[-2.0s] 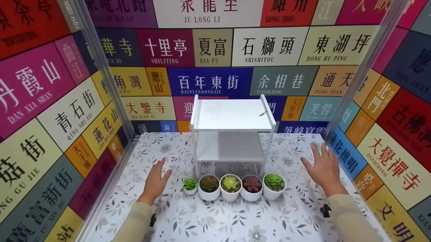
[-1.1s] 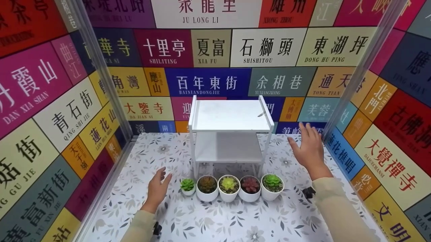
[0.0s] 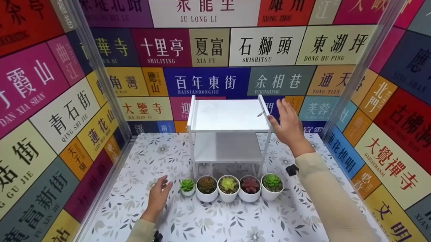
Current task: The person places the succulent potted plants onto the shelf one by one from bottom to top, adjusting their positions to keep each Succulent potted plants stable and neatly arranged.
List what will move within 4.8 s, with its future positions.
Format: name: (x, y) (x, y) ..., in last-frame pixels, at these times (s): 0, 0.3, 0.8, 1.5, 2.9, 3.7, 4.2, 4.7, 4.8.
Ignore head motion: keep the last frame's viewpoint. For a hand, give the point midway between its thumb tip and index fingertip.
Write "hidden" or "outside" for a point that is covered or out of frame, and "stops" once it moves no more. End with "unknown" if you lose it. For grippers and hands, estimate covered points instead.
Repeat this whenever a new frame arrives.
left hand: (174, 175) (174, 174) (175, 177) (178, 176) (189, 179) (193, 182) stops

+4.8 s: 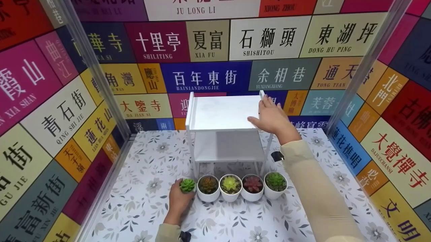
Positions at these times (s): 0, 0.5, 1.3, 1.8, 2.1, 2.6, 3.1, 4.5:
left hand: (192, 182) (192, 182) (195, 184) (193, 184) (193, 184) (193, 183) (194, 182) (201, 178)

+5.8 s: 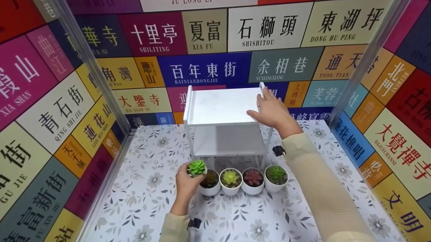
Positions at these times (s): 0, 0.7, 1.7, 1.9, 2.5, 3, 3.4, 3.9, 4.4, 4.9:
small green succulent in white pot: (197, 169) (196, 162) (198, 158) (198, 158) (201, 157) (202, 155) (204, 153) stops
left hand: (203, 166) (203, 159) (204, 154) (204, 154) (207, 153) (208, 151) stops

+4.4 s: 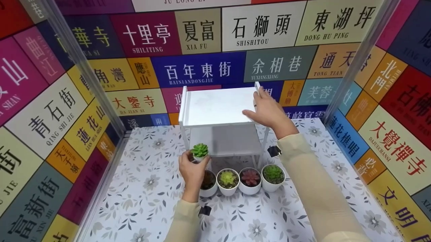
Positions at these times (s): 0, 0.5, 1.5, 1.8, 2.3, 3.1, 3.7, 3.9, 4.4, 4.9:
small green succulent in white pot: (199, 153) (200, 152) (201, 151) (200, 151) (200, 150) (200, 148) (200, 147) stops

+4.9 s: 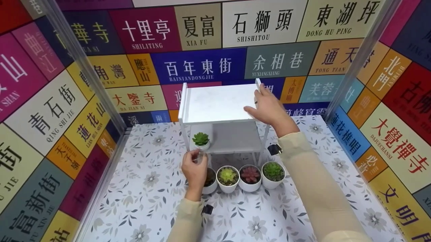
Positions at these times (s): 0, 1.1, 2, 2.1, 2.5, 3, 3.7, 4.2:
left hand: (206, 150) (207, 159) (205, 166) (205, 167) (205, 169) (207, 170) (208, 173) (208, 175)

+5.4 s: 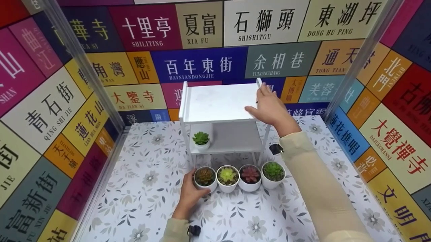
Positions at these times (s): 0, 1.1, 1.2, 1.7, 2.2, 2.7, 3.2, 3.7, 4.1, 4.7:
orange-brown succulent in white pot: (205, 179) (204, 178) (204, 178) (204, 177) (203, 176) (202, 175) (203, 174) (202, 172) (205, 170) (208, 166)
left hand: (207, 176) (206, 177) (206, 177) (206, 176) (205, 175) (205, 175) (205, 173) (204, 171) (207, 169) (211, 165)

